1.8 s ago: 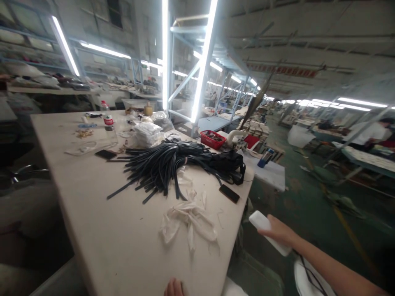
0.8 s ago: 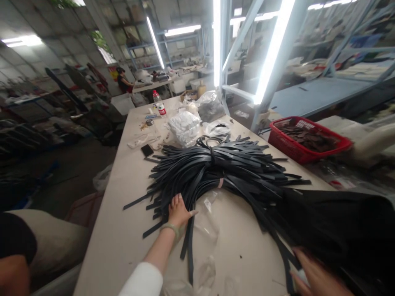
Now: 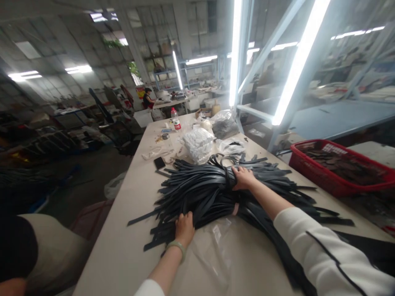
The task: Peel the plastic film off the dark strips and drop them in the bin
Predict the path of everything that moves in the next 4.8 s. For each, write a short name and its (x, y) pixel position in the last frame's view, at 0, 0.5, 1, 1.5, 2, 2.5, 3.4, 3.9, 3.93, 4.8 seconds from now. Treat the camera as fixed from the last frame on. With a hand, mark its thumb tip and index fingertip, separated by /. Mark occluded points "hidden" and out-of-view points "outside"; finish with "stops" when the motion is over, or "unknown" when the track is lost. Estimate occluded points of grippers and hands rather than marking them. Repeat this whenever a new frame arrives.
bundle of dark strips: (223, 189) (218, 206) (209, 249) (206, 253) (210, 246) (209, 257) stops
black tie cord: (226, 173) (220, 188) (207, 220) (206, 224) (203, 224) (203, 230) stops
left hand: (191, 225)/(193, 216) (184, 283)/(191, 257) outside outside outside outside unknown
right hand: (234, 189)/(233, 167) (236, 207)/(227, 185) (229, 250)/(218, 221) (226, 262)/(219, 228) (220, 257)/(220, 224) outside outside outside outside outside

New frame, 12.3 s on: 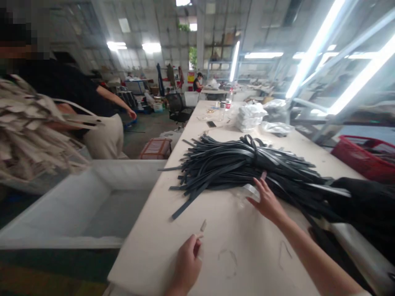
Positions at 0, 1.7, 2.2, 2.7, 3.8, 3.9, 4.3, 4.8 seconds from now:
bundle of dark strips: (247, 167) hidden (233, 171) (236, 173) (244, 170) (245, 168) (241, 169) (239, 167)
black tie cord: (254, 148) hidden (234, 140) (252, 153) stops

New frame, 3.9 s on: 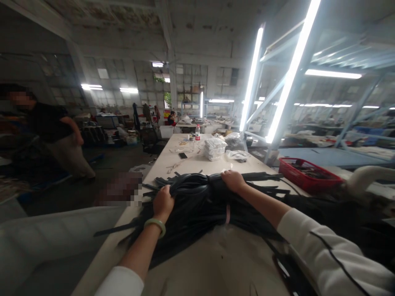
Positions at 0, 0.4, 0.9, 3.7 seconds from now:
black tie cord: (210, 183) (214, 186) (213, 184) (227, 285)
left hand: (172, 191)/(172, 187) (177, 193)/(174, 191) (178, 196)/(173, 186) outside
right hand: (226, 177)/(223, 177) (227, 177)/(223, 174) (226, 195)/(225, 194) outside

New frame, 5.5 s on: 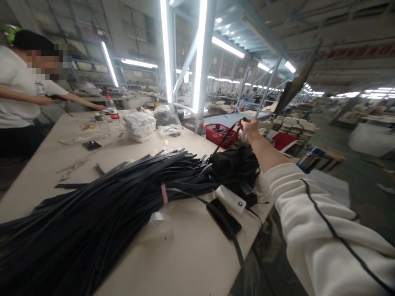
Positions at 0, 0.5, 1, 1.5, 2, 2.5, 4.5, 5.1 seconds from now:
black tie cord: (228, 134) (196, 150) (202, 155) stops
long dark strip: hidden hidden hidden hidden (175, 227) (165, 254) (163, 258) (185, 279)
right hand: (236, 118)/(236, 120) (192, 148)/(194, 146) (123, 206)/(115, 186) (154, 211)/(138, 207) (169, 260)/(157, 257) outside outside outside

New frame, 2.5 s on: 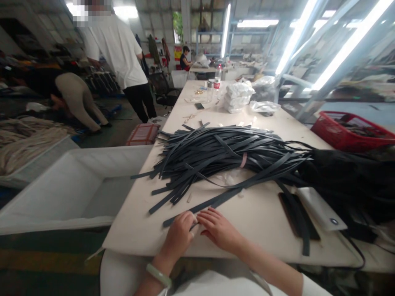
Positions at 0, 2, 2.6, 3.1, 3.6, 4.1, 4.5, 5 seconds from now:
long dark strip: (238, 193) (234, 195) (255, 214) (267, 217) (275, 215) (262, 220) (279, 229) (268, 225)
strip of clear plastic film: hidden (100, 253) (173, 205) (185, 216) hidden hidden hidden hidden
left hand: (190, 226)/(196, 225) (82, 238)/(79, 261) (175, 201)/(175, 194) (89, 200)/(102, 202) unknown
right hand: (203, 232)/(195, 219) (200, 225)/(197, 229) (198, 231)/(204, 246) (214, 216)/(220, 227) (211, 207)/(215, 212) (207, 212)/(207, 218) (217, 212)/(223, 220) (205, 217)/(209, 220)

